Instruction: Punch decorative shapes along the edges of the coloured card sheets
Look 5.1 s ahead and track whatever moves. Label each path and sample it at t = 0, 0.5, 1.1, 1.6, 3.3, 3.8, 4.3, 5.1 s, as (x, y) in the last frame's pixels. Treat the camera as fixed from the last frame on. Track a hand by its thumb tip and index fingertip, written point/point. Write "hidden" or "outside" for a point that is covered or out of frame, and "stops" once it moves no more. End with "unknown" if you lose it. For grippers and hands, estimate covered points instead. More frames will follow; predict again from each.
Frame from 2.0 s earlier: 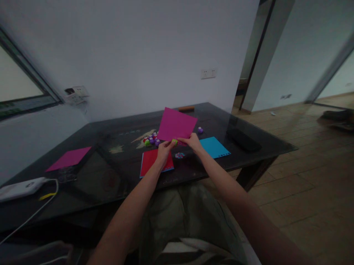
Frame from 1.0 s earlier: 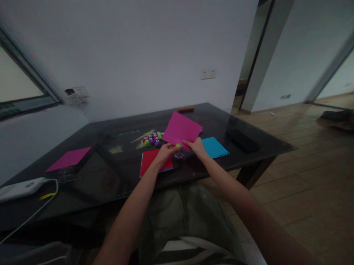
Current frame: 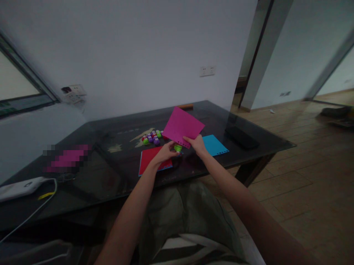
pink card sheet: (183, 127) (184, 127) (185, 125) (186, 125) (213, 119) (215, 118) (211, 120) (200, 133)
green craft punch: (178, 148) (177, 149) (176, 144) (173, 141) (192, 130) hidden hidden hidden
left hand: (180, 154)/(181, 143) (178, 156)/(181, 143) (176, 144)/(178, 141) (178, 143)/(176, 142) (194, 133)/(194, 130) unknown
right hand: (183, 137)/(186, 133) (184, 137)/(186, 134) (185, 136)/(188, 133) (186, 135)/(188, 133) (215, 129)/(214, 128) (217, 128)/(217, 126) (217, 128)/(215, 127) (211, 133)/(211, 131)

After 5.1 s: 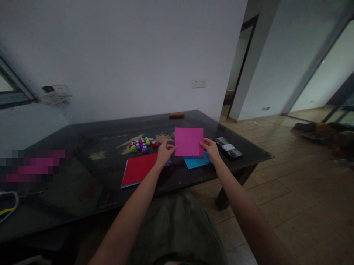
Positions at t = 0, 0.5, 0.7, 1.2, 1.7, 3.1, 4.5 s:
pink card sheet: (189, 142) (197, 149) (197, 151) (197, 154) stops
left hand: (177, 147)/(173, 142) (186, 156)/(187, 155) (187, 158)/(188, 157) (187, 160)/(188, 160) (187, 161)/(189, 160) (189, 163)/(191, 157) (190, 163)/(191, 157)
right hand: (200, 142)/(200, 141) (206, 144)/(206, 140) (206, 146)/(206, 143) (205, 149)/(204, 145) stops

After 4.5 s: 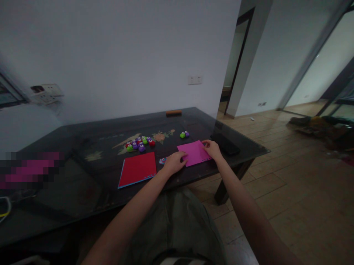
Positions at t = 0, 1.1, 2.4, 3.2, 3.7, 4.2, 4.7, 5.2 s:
red card sheet: (138, 169) (138, 169) (138, 169) (137, 167) (137, 166) (133, 154) (135, 149) (117, 138)
left hand: (187, 160)/(188, 155) (187, 160)/(188, 154) (137, 164)/(136, 156) (132, 156)/(131, 148) (131, 163)/(131, 163) (126, 152)/(127, 152) (134, 160)/(134, 158) (122, 150)/(123, 152)
right hand: (204, 147)/(202, 143) (208, 143)/(205, 142) (147, 162)/(151, 152) (149, 161)/(151, 151) (149, 160)/(152, 151) (146, 152)/(149, 152) (147, 148)/(150, 149) (150, 141)/(151, 147)

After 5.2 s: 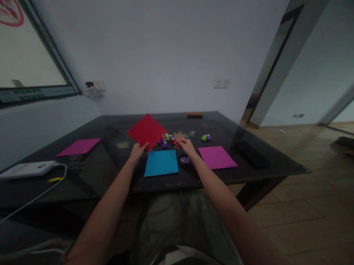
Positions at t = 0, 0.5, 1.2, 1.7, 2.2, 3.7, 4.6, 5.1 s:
red card sheet: (148, 132) (142, 131) (145, 131) (152, 134) (172, 130) (174, 132) (177, 136) (177, 136)
purple craft punch: hidden hidden (164, 143) (174, 144) (187, 146) stops
left hand: (150, 143)/(149, 145) (146, 143)/(146, 142) (149, 143)/(149, 143) (153, 145)/(152, 145) (172, 143)/(171, 143) (174, 146)/(173, 145) (177, 150)/(176, 149) (177, 150)/(175, 150)
right hand: (176, 139)/(175, 144) (172, 145)/(172, 146) (161, 146)/(166, 142) (171, 149)/(173, 144) (185, 149)/(185, 143) (187, 146)/(187, 144) stops

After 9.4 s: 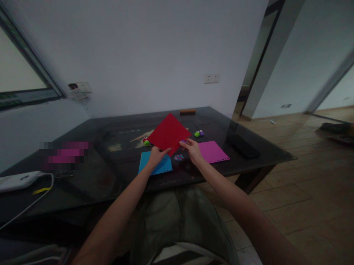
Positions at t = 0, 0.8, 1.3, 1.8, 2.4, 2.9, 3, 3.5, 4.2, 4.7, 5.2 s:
purple craft punch: (182, 143) (182, 143) (181, 143) (182, 145) (181, 148) (180, 148) (180, 148) (181, 143) (205, 129) (204, 133) hidden
right hand: (180, 143)/(181, 142) (180, 142)/(181, 142) (179, 144)/(178, 142) (182, 141)/(179, 145) (180, 143)/(179, 150) (180, 143)/(180, 150) (180, 143)/(180, 150) (180, 143)/(178, 143) (202, 129)/(203, 128) (202, 137)/(202, 134) (197, 137)/(196, 129)

